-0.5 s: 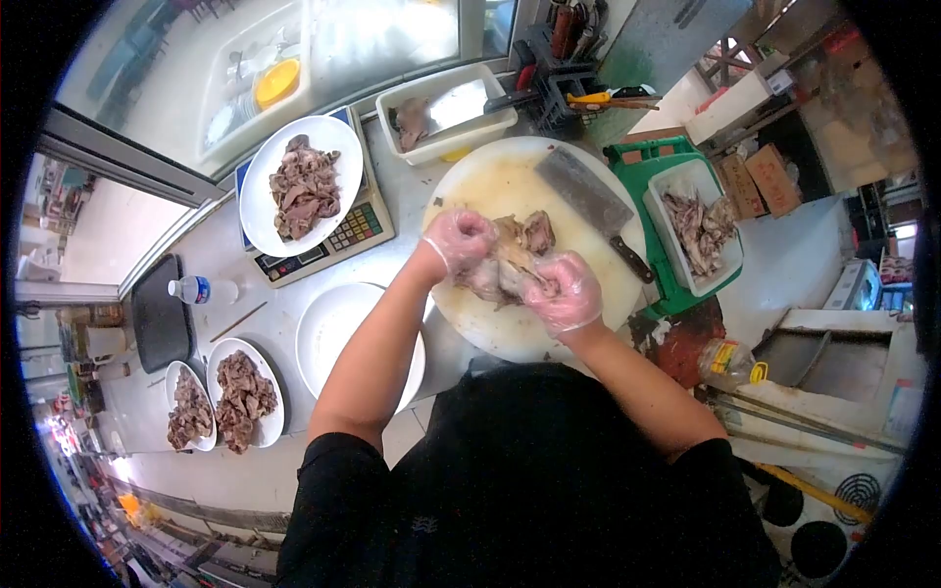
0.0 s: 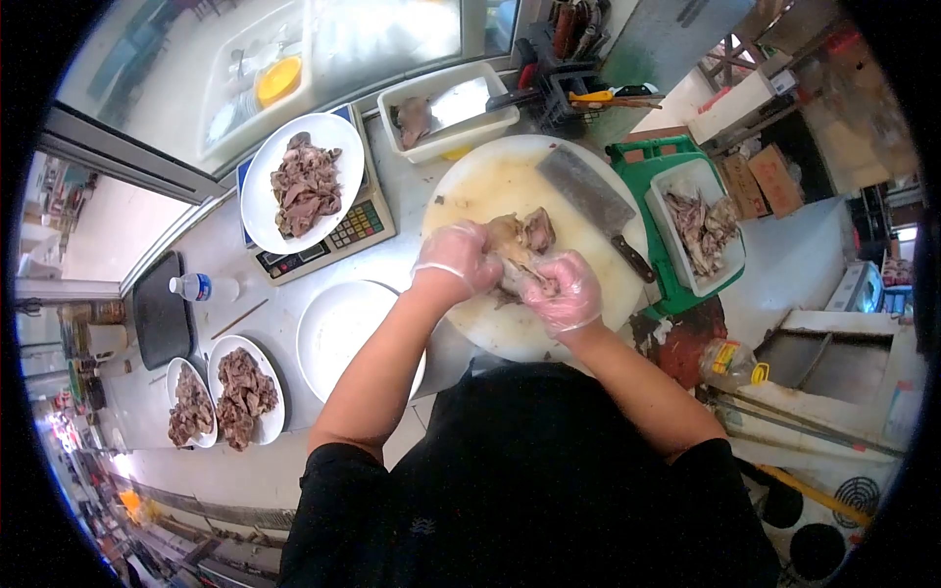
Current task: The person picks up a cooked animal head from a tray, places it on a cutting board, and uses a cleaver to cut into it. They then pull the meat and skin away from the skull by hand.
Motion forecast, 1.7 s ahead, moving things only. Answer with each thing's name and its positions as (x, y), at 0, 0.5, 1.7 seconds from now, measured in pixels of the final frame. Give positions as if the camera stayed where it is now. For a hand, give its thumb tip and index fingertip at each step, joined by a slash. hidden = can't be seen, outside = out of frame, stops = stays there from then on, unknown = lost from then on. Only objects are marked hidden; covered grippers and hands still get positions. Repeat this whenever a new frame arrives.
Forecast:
left hand: (490, 261)/(479, 247) (463, 255)/(456, 250) (523, 258)/(533, 249)

